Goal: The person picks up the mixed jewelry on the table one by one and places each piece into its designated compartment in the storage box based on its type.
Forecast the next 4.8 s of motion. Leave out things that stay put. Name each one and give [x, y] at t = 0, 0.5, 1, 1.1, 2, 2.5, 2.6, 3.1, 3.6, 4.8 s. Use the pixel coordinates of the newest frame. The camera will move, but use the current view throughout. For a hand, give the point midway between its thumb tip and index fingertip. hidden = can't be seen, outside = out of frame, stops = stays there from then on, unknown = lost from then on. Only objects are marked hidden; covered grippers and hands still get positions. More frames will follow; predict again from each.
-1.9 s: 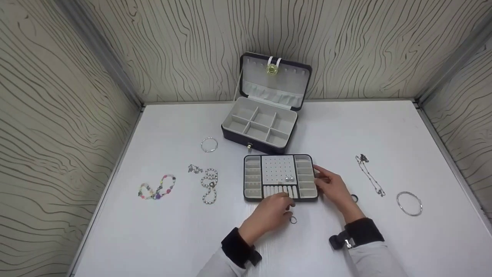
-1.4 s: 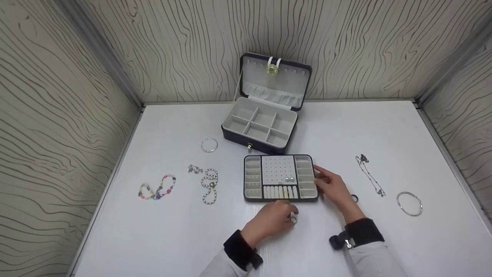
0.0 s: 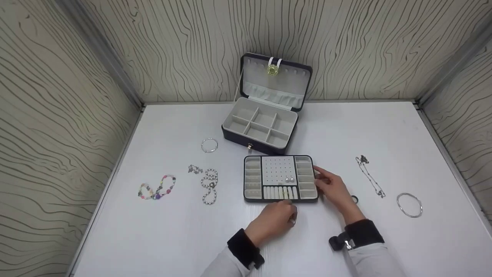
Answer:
left hand: [298, 226] [296, 228] [294, 210] [290, 204] [278, 190] [283, 195] [284, 196] [285, 196] [286, 196] [281, 204]

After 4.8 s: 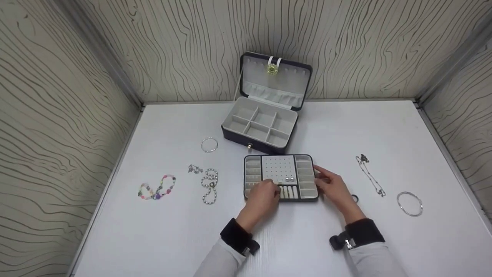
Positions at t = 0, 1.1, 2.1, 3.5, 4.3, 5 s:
left hand: [282, 203] [283, 202] [251, 176] stops
right hand: [321, 179] [320, 179] [321, 179] [334, 180] [358, 204] [358, 203]

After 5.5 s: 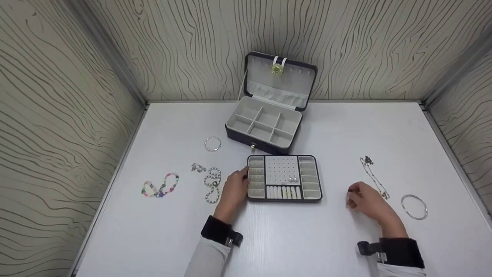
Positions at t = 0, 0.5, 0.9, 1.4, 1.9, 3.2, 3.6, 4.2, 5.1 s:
black ring: [350, 192] [329, 186] [310, 188] [303, 186] [298, 189] [296, 192] [296, 191] [296, 191] [296, 204]
right hand: [355, 199] [333, 192] [313, 195] [308, 194] [303, 197] [301, 197] [301, 198] [302, 198] [309, 191]

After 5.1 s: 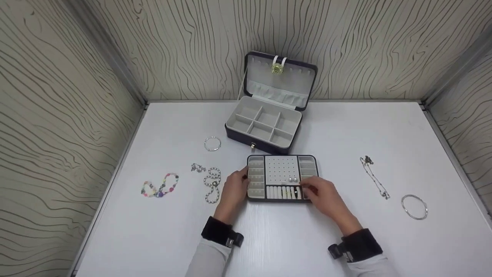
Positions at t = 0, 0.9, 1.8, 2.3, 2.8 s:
jewelry organizer tray: [284, 178] [283, 182] [283, 199] stops
left hand: [255, 178] [253, 183] [252, 202] stops
right hand: [309, 192] [323, 185] [323, 204] [308, 168] [296, 145]

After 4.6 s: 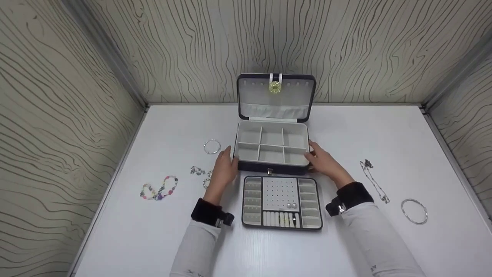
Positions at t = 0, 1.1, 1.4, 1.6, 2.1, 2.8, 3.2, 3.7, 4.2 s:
left hand: [240, 158] [248, 160] [247, 160] [246, 160] [245, 161] [225, 157] [220, 154] [222, 163] [223, 167]
right hand: [312, 153] [318, 157] stops

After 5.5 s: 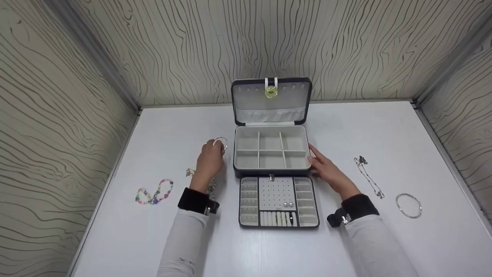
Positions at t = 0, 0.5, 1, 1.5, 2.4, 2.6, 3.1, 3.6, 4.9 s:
small silver bangle: [220, 144] [240, 142] [247, 142] [250, 143] hidden hidden [248, 143] stops
left hand: [229, 157] [249, 155] [258, 154] [259, 151] [259, 151] [259, 152] [258, 155] [259, 157] [209, 172]

